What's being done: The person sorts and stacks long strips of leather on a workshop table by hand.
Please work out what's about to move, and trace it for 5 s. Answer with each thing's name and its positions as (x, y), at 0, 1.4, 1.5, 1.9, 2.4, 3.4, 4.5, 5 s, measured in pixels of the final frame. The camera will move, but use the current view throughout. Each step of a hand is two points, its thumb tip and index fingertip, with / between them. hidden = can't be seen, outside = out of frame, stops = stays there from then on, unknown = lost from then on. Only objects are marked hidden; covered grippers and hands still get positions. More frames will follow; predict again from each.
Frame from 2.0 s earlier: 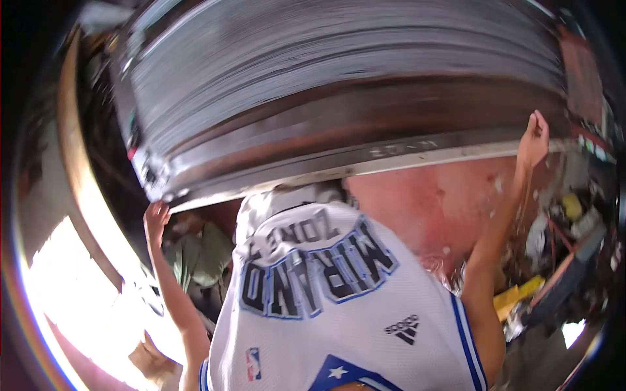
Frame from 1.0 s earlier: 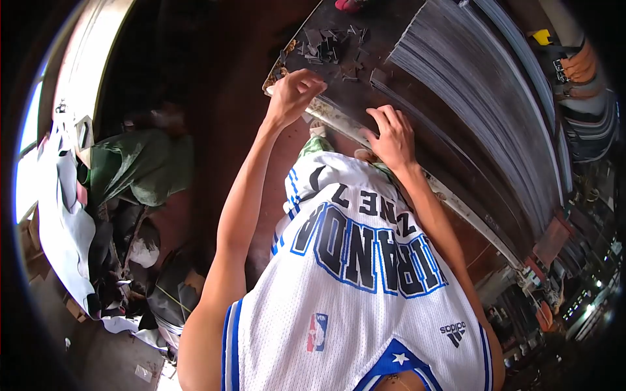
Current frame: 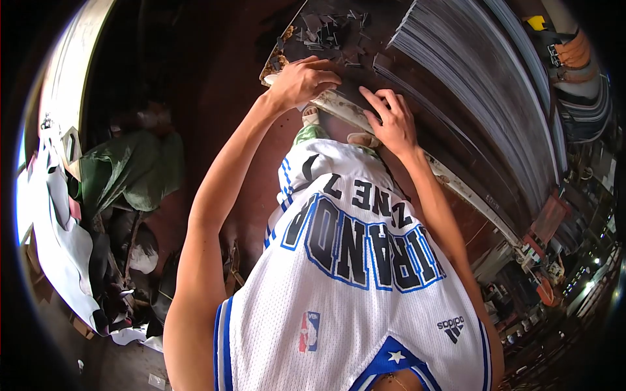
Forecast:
long dark leather strip: (425, 149) (419, 142) (419, 142) (418, 141) (415, 138) (411, 135) stops
left hand: (333, 86)/(339, 79) (321, 83)/(330, 76) (321, 83)/(329, 76) (324, 86)/(327, 78) (326, 86)/(330, 75) (320, 83)/(325, 74) (314, 77)/(324, 71) (311, 74)/(318, 68)
right hand: (368, 113)/(365, 91) (353, 99)/(355, 90) (353, 99)/(355, 90) (353, 100)/(355, 91) (342, 95)/(343, 86) (335, 91)/(335, 81) (334, 87)/(336, 80) (328, 87)/(332, 80)

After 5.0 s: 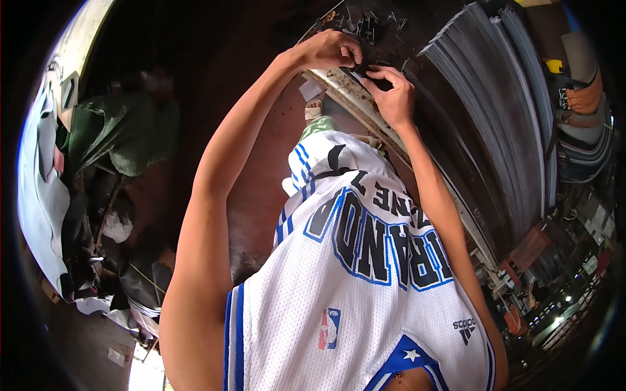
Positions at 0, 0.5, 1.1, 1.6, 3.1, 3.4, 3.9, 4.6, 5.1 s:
left hand: (350, 64)/(357, 61) (359, 65)/(360, 62) (357, 66)/(358, 57) (359, 66)/(360, 58) (366, 71)/(373, 65) (370, 75)/(377, 69) (363, 74)/(370, 68) (340, 77)/(350, 70) (418, 10)/(420, 4)
right hand: (365, 81)/(370, 75) (366, 82)/(370, 75) (366, 80)/(370, 73) (367, 80)/(369, 72) (374, 96)/(387, 68) (377, 100)/(388, 72) (374, 101)/(381, 71) (353, 84)/(358, 81) (359, 100)/(363, 89)

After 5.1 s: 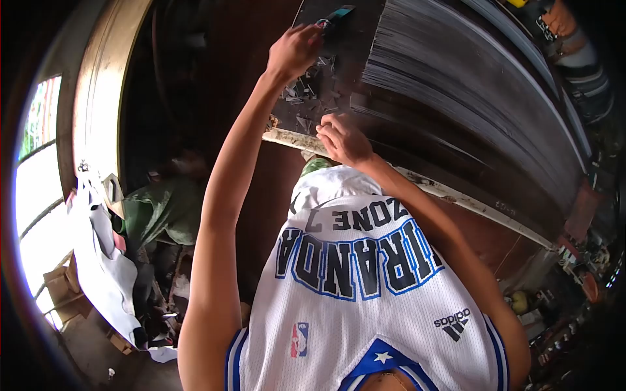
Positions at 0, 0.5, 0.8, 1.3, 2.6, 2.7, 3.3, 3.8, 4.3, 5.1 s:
red and teal utility knife: (326, 22) (320, 30) (300, 119) (299, 161) (311, 156) (311, 156) (311, 149) (305, 150) (299, 148) (303, 156)
long dark leather strip: (401, 161) (401, 161) (410, 163) (407, 168) (400, 170) (400, 170) (396, 172) stops
left hand: (321, 42)/(321, 34) (324, 39)/(317, 29) (299, 138)/(293, 121) (299, 184)/(294, 160) (303, 192)/(306, 164) (304, 192)/(307, 165) (304, 187)/(308, 160) (302, 194)/(301, 162) (299, 192)/(300, 159) (301, 196)/(301, 164)
right hand: (319, 143)/(319, 131) (327, 138)/(327, 133) (332, 140)/(336, 135) (331, 145)/(332, 139) (326, 156)/(330, 152) (327, 156)/(330, 153) (325, 162)/(328, 155) (320, 163)/(321, 158) stops

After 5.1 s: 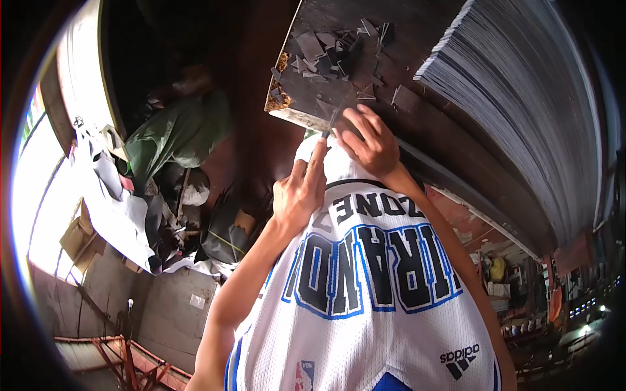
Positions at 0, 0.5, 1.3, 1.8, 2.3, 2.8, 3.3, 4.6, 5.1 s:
left hand: (318, 171)/(322, 139) (316, 179)/(320, 147) (316, 186)/(316, 140) (319, 168)/(321, 139) (315, 173)/(320, 143) (312, 179)/(318, 148) (321, 172)/(323, 132) (310, 180)/(317, 148) (320, 173)/(321, 133)

